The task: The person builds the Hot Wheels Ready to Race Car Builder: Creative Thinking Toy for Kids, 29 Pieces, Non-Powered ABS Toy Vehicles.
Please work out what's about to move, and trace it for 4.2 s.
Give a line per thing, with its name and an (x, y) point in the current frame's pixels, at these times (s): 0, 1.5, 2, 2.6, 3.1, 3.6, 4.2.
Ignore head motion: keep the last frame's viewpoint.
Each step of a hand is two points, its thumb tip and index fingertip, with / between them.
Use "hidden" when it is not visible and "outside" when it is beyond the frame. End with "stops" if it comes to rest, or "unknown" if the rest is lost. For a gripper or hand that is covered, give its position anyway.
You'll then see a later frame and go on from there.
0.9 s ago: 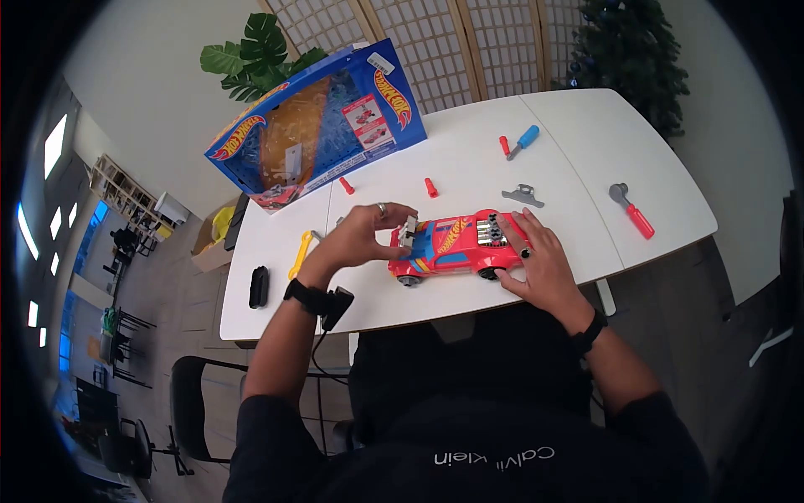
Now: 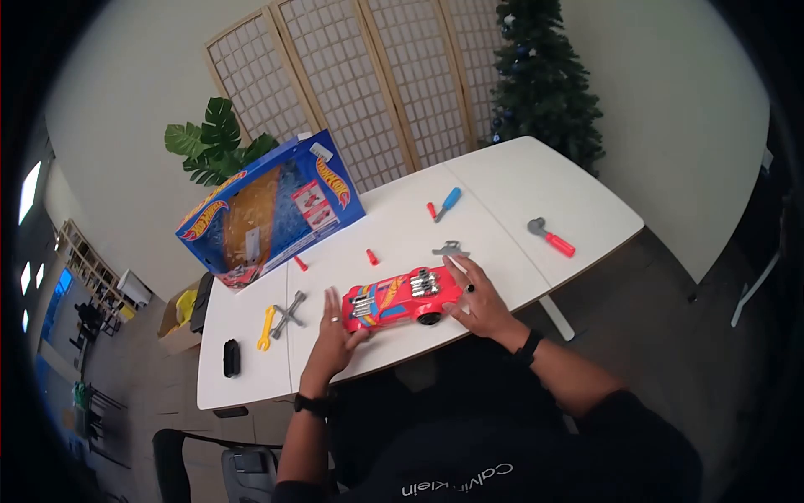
red Hot Wheels toy car: (401, 298) (379, 317) (379, 336) (383, 310) (389, 303) (388, 328) (383, 303)
left hand: (368, 328)/(334, 285) (327, 340)/(305, 324) (329, 351)/(316, 347) (332, 333)/(324, 327) (328, 318)/(338, 323) (331, 337)/(314, 328) (335, 329)/(318, 314)
right hand: (442, 306)/(447, 258) (445, 294)/(435, 273) (441, 305)/(434, 290) (437, 295)/(439, 284) (434, 292)/(442, 284) (438, 315)/(449, 300) (444, 299)/(449, 272)

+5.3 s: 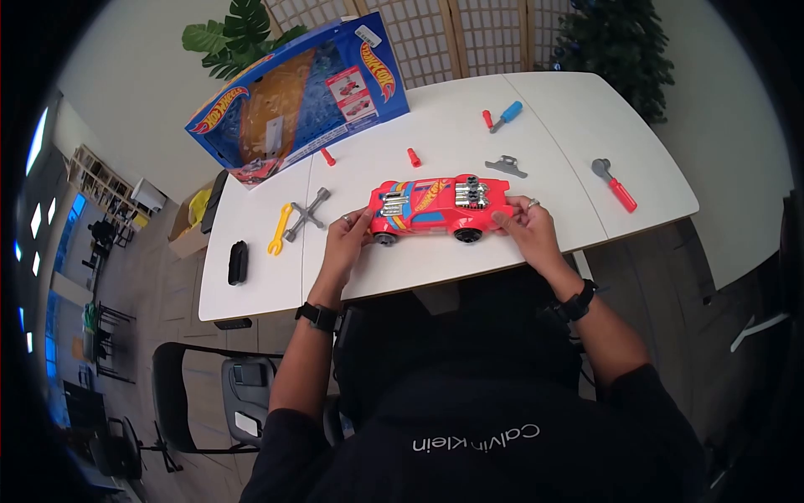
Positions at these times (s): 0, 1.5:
left hand: (368, 206)/(375, 208) (231, 259)/(226, 267)
right hand: (493, 210)/(498, 198) (516, 195)/(518, 194)

